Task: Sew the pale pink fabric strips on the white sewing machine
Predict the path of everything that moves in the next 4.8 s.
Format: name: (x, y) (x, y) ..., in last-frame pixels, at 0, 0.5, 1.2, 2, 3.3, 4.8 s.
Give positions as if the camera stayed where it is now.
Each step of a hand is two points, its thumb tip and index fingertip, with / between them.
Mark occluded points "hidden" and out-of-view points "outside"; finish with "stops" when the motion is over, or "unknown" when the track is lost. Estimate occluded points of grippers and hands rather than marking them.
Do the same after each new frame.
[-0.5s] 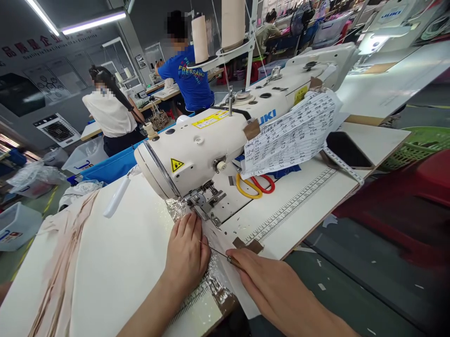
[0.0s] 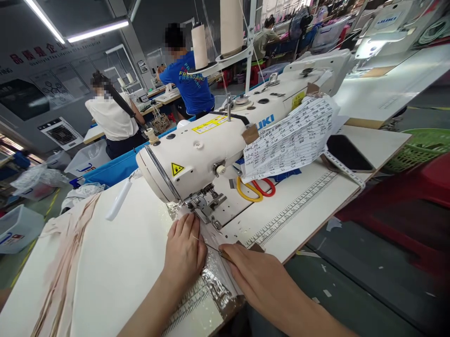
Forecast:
pale pink fabric strip: (217, 255) (209, 254) (223, 254) (216, 247) (207, 234) (197, 231)
wooden-handled awl: (221, 253) (222, 255) (282, 270) (270, 247) (270, 246) hidden
left hand: (197, 235)/(200, 218) (188, 231)/(194, 216) (208, 243)/(204, 226) (205, 243)/(205, 225) (208, 244)/(205, 225) (191, 235)/(198, 219)
right hand: (240, 263)/(220, 256) (235, 262)/(220, 258) (278, 273)/(267, 271) (264, 247)/(257, 247) (265, 248)/(258, 246) (210, 248)/(200, 237)

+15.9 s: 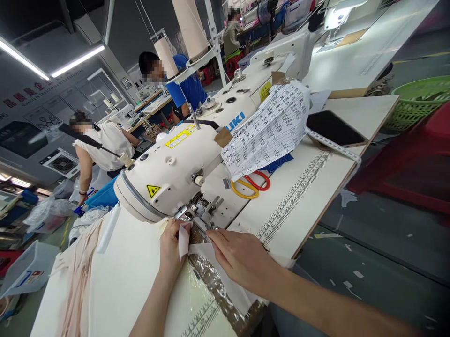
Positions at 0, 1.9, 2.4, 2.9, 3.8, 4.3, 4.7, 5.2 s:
pale pink fabric strip: (207, 255) (234, 265) (235, 264) (243, 274) (234, 292) (225, 285) (223, 283) (212, 276)
wooden-handled awl: hidden hidden hidden hidden (236, 262) (223, 253) (220, 250) (218, 255)
left hand: (188, 225)/(192, 227) (192, 246)/(200, 228) (188, 245)/(197, 227) (190, 247)/(199, 227) (184, 242)/(196, 229) (184, 242)/(193, 228) (190, 244)/(196, 229) (191, 241)/(193, 227)

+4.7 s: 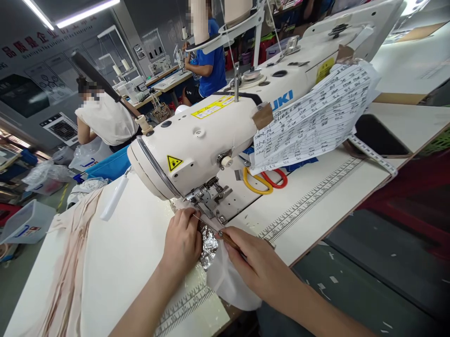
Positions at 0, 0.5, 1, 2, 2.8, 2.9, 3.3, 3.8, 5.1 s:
pale pink fabric strip: (225, 269) (213, 260) (208, 263) (202, 244) (202, 244) (202, 245) (203, 245) (201, 243) (233, 274)
wooden-handled awl: (226, 238) (224, 242) (218, 296) hidden hidden hidden hidden hidden (272, 286)
left hand: (193, 226)/(202, 214) (194, 224)/(197, 211) (191, 209)/(195, 213) (192, 207)/(194, 211) (192, 206)/(192, 211) (192, 206)/(193, 211) (193, 207)/(193, 207) (192, 206)/(191, 208) (199, 230)/(204, 212)
right hand: (228, 239)/(224, 249) (223, 243)/(213, 240) (230, 292)/(207, 284) (220, 227)/(212, 220) (223, 231)/(212, 219) (223, 231)/(211, 219) (222, 231)/(211, 217) (222, 231)/(212, 219) (301, 293)/(267, 280)

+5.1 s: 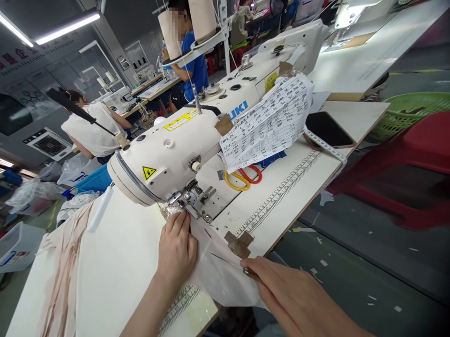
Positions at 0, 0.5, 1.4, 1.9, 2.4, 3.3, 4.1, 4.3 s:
pale pink fabric strip: (217, 267) (217, 266) (216, 260) (206, 251) (208, 244) (215, 239) stops
wooden-handled awl: (247, 271) (239, 263) (221, 253) (210, 242) (213, 250) (236, 237) stops
left hand: (187, 231)/(191, 213) (190, 232)/(193, 214) (196, 241)/(199, 219) (187, 230)/(188, 211) (194, 234)/(195, 218) (197, 238)/(198, 221) (196, 239)/(198, 220) (195, 235)/(195, 218)
right hand: (271, 274)/(243, 267) (258, 271)/(235, 265) (245, 263)/(222, 257) (227, 250)/(213, 247) (230, 257)/(216, 260) (244, 242)/(233, 241) (246, 243)/(234, 241) (245, 243)/(232, 238)

